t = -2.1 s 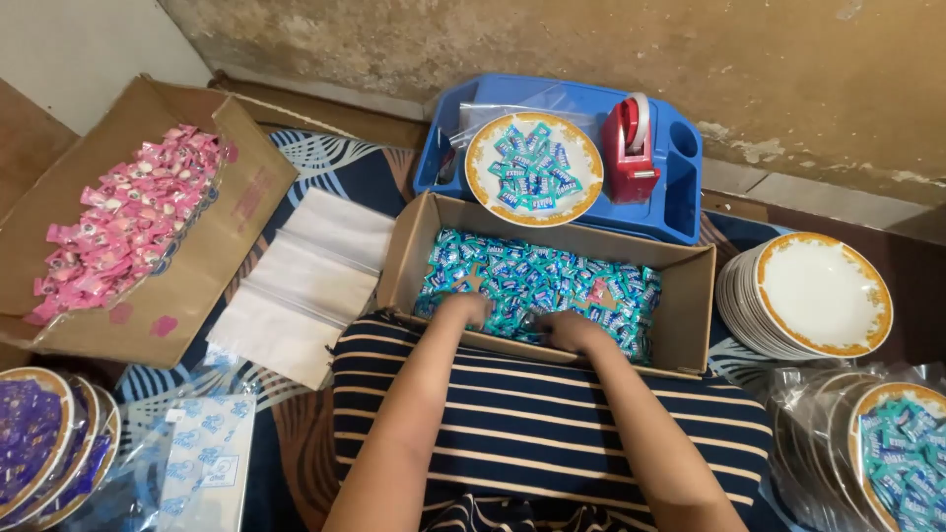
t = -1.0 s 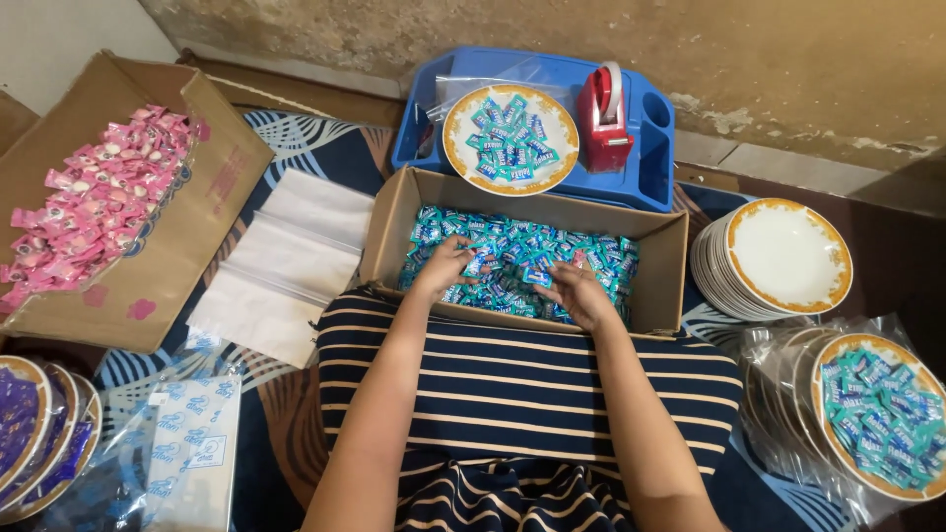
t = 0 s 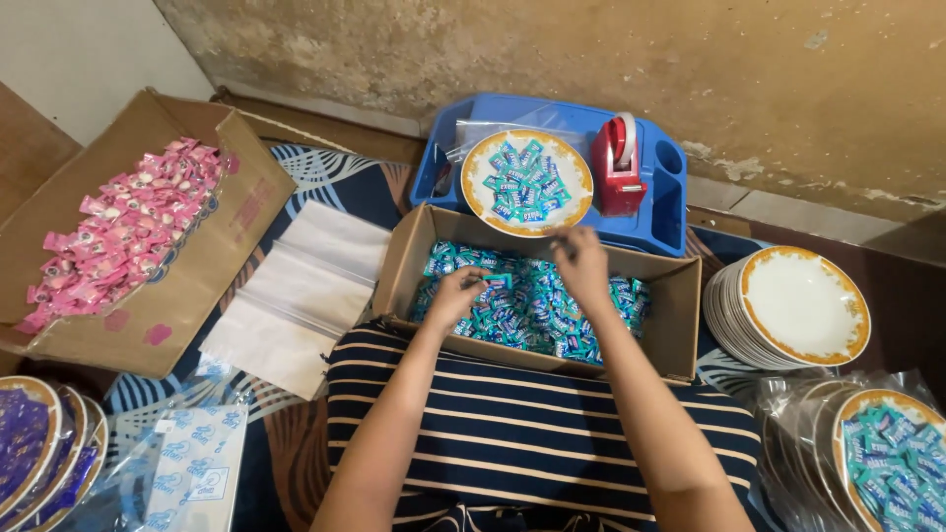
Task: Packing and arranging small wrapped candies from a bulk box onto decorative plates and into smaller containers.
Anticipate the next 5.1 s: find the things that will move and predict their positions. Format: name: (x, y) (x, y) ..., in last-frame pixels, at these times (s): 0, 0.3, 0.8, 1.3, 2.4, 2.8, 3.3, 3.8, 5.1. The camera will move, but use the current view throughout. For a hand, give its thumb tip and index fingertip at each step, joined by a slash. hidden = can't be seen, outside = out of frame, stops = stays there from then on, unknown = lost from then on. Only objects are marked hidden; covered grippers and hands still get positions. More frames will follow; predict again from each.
teal wrapped candy: (479, 281) (496, 269) (490, 192) hidden hidden hidden hidden hidden hidden
teal wrapped candy: (563, 245) (520, 259) (558, 217) (549, 202) hidden hidden hidden hidden hidden
teal wrapped candy: hidden hidden hidden hidden hidden (495, 300) (488, 298) (492, 297) (498, 253)
teal wrapped candy: hidden hidden hidden hidden hidden (548, 321) (550, 328) (555, 315) (524, 240)
left hand: (488, 285)/(491, 274) (501, 266)/(505, 254) (490, 198)/(495, 189) (448, 197)/(447, 188) (469, 346)/(476, 338) (493, 313)/(508, 292) (483, 305)/(496, 285) (488, 303)/(495, 287) (502, 236)/(504, 229)
right hand: (551, 247)/(552, 236) (528, 265)/(524, 251) (561, 224)/(554, 212) (553, 213)/(554, 202) (532, 351)/(522, 333) (545, 336)/(545, 311) (550, 319)/(546, 310) (549, 326)/(548, 295) (527, 250)/(527, 235)

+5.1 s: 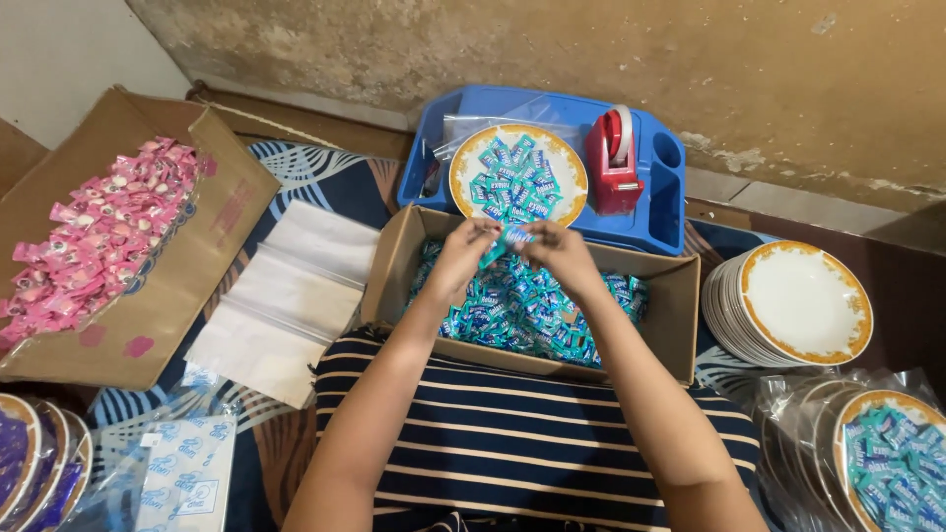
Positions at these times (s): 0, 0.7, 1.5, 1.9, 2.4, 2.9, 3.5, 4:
teal wrapped candy: hidden hidden hidden hidden (563, 319) (569, 289) (564, 219) (554, 216)
left hand: (496, 232)/(498, 225) (507, 278)/(522, 275) (473, 345)/(487, 343) (478, 334)/(504, 313) (477, 295)/(478, 278) (468, 287)/(470, 262) (478, 287)/(469, 274) (484, 284)/(472, 266)
right hand: (522, 247)/(522, 231) (564, 279)/(564, 271) (536, 364)/(525, 343) (541, 352)/(529, 337) (564, 328)/(564, 300) (569, 287)/(572, 270) (569, 232)/(570, 196) (565, 224)/(559, 204)

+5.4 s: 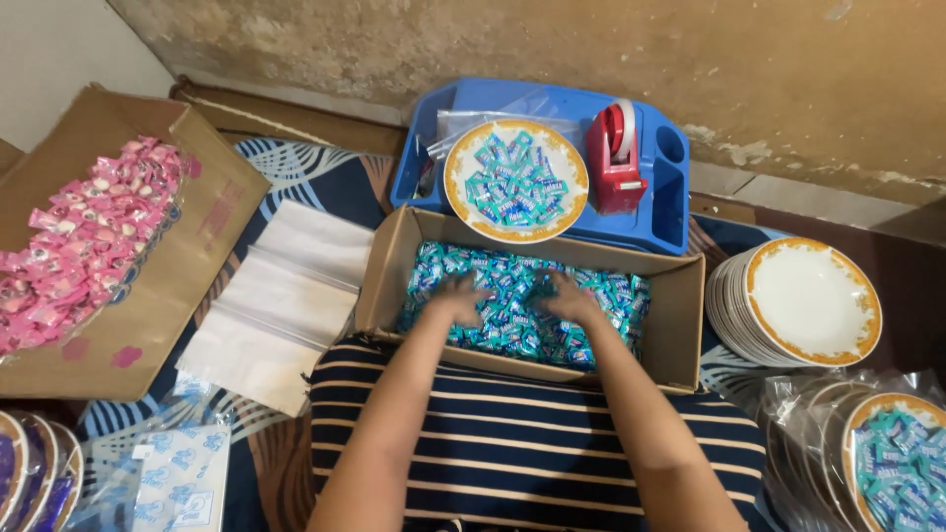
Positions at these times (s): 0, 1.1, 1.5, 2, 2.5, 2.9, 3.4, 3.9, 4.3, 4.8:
teal wrapped candy: hidden hidden (479, 299) (476, 291) (468, 285) (483, 217) hidden hidden hidden hidden
teal wrapped candy: hidden hidden (564, 305) (565, 314) (569, 307) (562, 317) (556, 307) (573, 231) hidden hidden
left hand: (483, 324)/(491, 294) (498, 321)/(507, 304) (485, 309)/(494, 284) (488, 301)/(482, 276) (481, 290)/(478, 274) (498, 224)/(494, 205) (435, 232)/(433, 226) (466, 295)/(465, 288) (476, 331)/(480, 321) (471, 356)/(479, 347)
right hand: (541, 303)/(544, 273) (547, 322)/(554, 287) (559, 306)/(554, 306) (553, 315)/(555, 314) (569, 304)/(570, 305) (557, 317)/(561, 317) (561, 288)/(563, 289) (574, 216)/(574, 202) (551, 321)/(544, 319) (550, 368)/(540, 356)

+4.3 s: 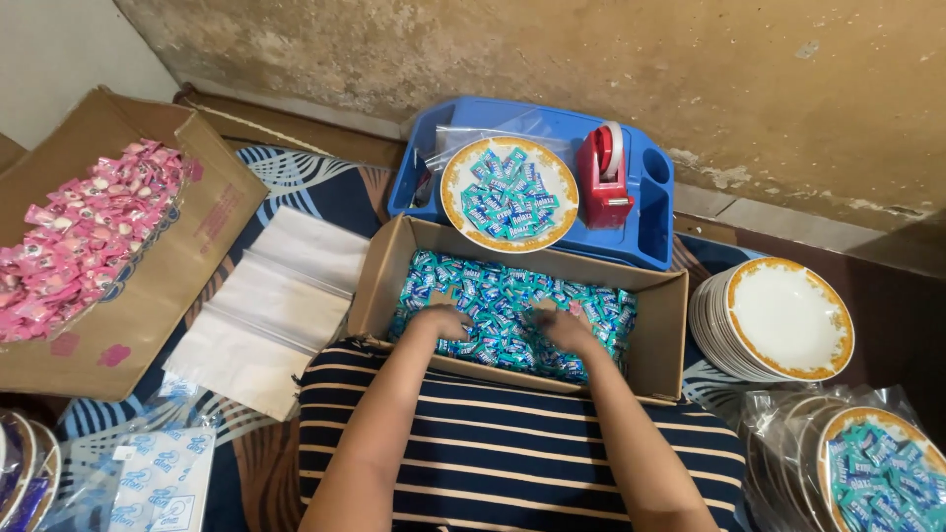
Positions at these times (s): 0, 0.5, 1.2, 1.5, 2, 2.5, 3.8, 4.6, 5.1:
teal wrapped candy: hidden hidden (585, 318) (597, 311) (579, 221) (554, 201) hidden hidden hidden
teal wrapped candy: hidden hidden (466, 303) (450, 291) (447, 282) (450, 284) hidden hidden hidden
left hand: (469, 336)/(473, 326) (464, 361)/(472, 352) (466, 305)/(465, 286) (454, 287)/(455, 281) (453, 282)/(452, 278) (456, 282)/(455, 280) (477, 204)/(487, 190) (470, 213)/(475, 191) (469, 202)/(458, 179)
right hand: (543, 327)/(535, 326) (541, 373)/(531, 361) (579, 315)/(581, 310) (593, 315)/(602, 309) (562, 228)/(569, 220) (570, 210)/(559, 188) (546, 221)/(543, 196) (502, 227)/(501, 207) (483, 212)/(487, 189)

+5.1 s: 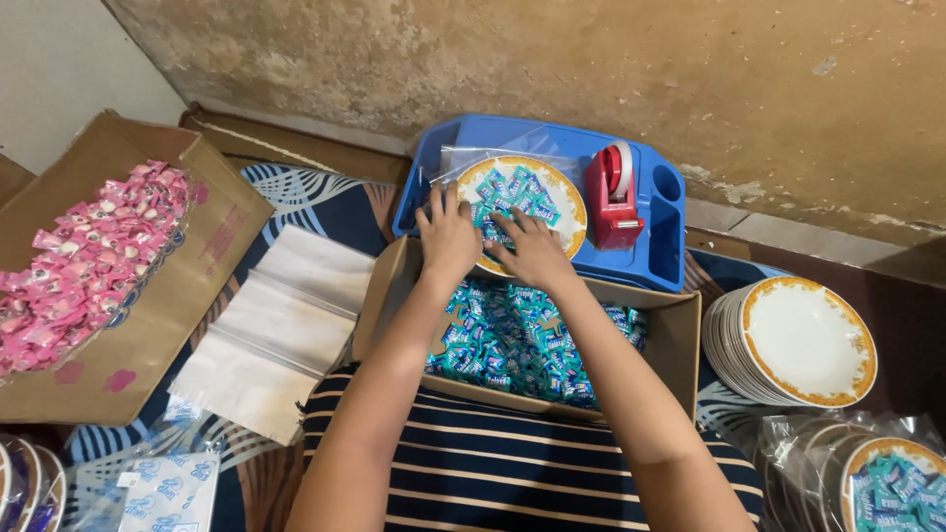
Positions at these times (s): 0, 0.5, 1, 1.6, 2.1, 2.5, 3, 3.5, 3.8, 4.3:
left hand: (475, 231)/(464, 207) (469, 230)/(473, 194) (471, 234)/(470, 198) (468, 251)/(463, 246) (463, 351)/(470, 326) (466, 366)/(474, 348) (470, 392)/(478, 373) (496, 356)/(502, 339) (480, 344)/(473, 317) (477, 342)/(473, 321)
right hand: (490, 243)/(493, 218) (490, 240)/(489, 217) (491, 270)/(497, 258) (530, 256)/(527, 242) (525, 251)/(521, 229) (522, 284)/(523, 280) (514, 403)/(509, 383) (512, 386)/(503, 370) (534, 368)/(539, 343) (533, 361)/(540, 348)

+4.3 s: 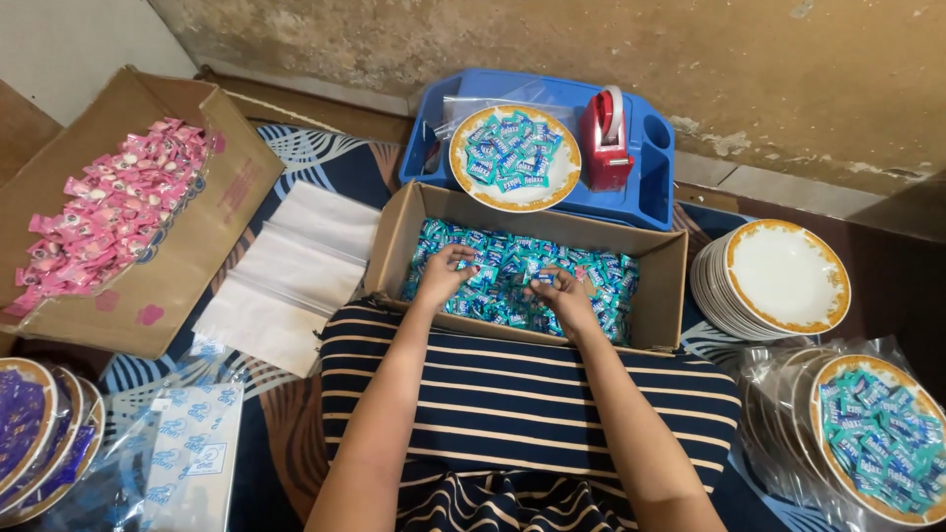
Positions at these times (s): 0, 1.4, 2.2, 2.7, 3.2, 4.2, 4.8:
teal wrapped candy: (464, 265) (479, 199) (487, 166) hidden hidden hidden hidden
teal wrapped candy: (542, 276) (561, 176) (548, 171) (534, 160) hidden hidden hidden
left hand: (479, 271)/(474, 252) (483, 195)/(481, 188) (491, 168)/(490, 163) (442, 213)/(443, 207) (474, 306)/(486, 281) (491, 253)/(493, 243) (483, 266)/(483, 245)
right hand: (531, 281)/(537, 272) (561, 183)/(557, 167) (549, 174)/(549, 168) (527, 169)/(538, 159) (559, 206)/(557, 210) (522, 282)/(525, 273) (533, 279)/(530, 265)

